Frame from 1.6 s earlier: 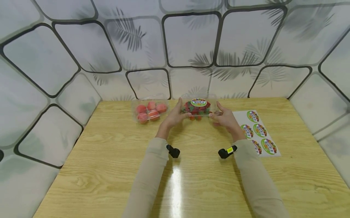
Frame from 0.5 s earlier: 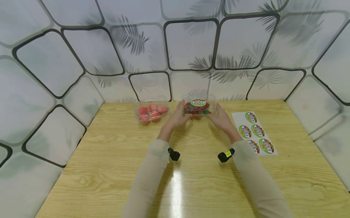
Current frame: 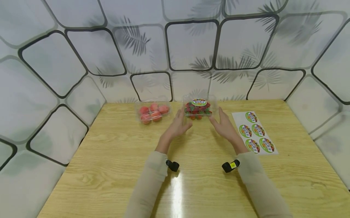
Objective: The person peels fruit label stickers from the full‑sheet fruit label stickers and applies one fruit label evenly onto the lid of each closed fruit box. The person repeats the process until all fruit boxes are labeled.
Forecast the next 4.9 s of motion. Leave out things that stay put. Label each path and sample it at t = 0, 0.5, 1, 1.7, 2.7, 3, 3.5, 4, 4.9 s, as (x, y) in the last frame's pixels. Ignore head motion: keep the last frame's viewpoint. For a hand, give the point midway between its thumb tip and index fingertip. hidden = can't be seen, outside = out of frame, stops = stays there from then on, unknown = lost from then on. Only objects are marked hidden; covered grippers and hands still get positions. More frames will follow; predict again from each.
left hand: (187, 114) (188, 122) (188, 120) (175, 111) (143, 106) (141, 108) (139, 110) (138, 112) (138, 116)
right hand: (215, 112) (219, 116) (216, 119) (211, 123) (197, 128) (181, 129) (169, 121) (164, 115) (170, 121)

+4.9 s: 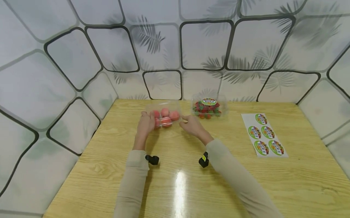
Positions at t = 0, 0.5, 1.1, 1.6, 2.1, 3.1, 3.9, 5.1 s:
clear plastic box of peaches: (164, 116) (167, 120) (167, 121) (168, 123) (170, 126) (178, 129) (188, 132) (205, 135)
left hand: (149, 113) (151, 117) (151, 114) (152, 117) (154, 119) (161, 121) (171, 123) (186, 125)
right hand: (180, 119) (183, 123) (183, 117) (184, 120) (186, 124) (194, 132) (205, 136) (223, 143)

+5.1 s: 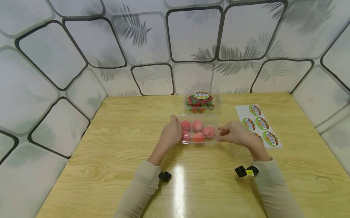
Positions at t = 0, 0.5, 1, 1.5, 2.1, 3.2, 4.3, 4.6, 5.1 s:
clear plastic box of peaches: (197, 130) (200, 129) (202, 127) (204, 127) (209, 127) (203, 128) stops
left hand: (178, 121) (181, 121) (182, 122) (183, 122) (185, 117) stops
right hand: (217, 139) (219, 139) (222, 140) (222, 139) (224, 133) (251, 120) (260, 123) stops

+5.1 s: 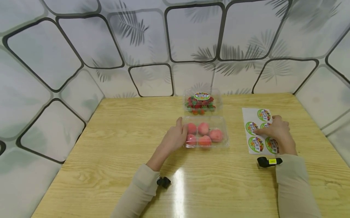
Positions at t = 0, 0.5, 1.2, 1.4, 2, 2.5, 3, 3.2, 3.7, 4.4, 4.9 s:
white sheet of round fruit label stickers: (259, 129) (260, 129) (260, 128) (259, 128) (261, 113) (263, 102) (255, 99) (249, 101) (223, 102) (226, 104) (226, 107)
left hand: (183, 121) (184, 120) (184, 120) (183, 121) (183, 121) (184, 120) (182, 118) (184, 115) (202, 105) (209, 119) (207, 115)
right hand: (265, 124) (264, 123) (266, 120) (266, 121) (263, 112) (268, 100) (262, 97) (256, 99) (229, 101) (226, 115) (229, 121)

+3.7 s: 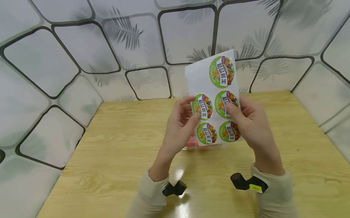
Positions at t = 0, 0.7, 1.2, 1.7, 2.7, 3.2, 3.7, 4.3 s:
white sheet of round fruit label stickers: (214, 104) (219, 109) (219, 111) (224, 112) (215, 111) (211, 110) stops
left hand: (196, 106) (202, 121) (199, 117) (204, 121) (203, 125) (198, 123) (197, 126) (198, 127)
right hand: (223, 103) (219, 116) (222, 123) (226, 121) (212, 120) (209, 116) (209, 117) (207, 118)

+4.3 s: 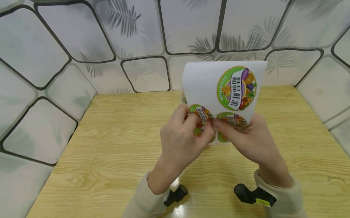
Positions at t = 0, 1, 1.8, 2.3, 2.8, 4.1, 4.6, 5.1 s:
white sheet of round fruit label stickers: (218, 109) (223, 112) (222, 115) (224, 119) (226, 117) (227, 114) stops
left hand: (204, 125) (199, 106) (200, 110) (195, 112) (193, 114) (197, 114) (197, 113) (195, 110)
right hand: (214, 116) (220, 115) (221, 119) (225, 119) (226, 116) (228, 114) stops

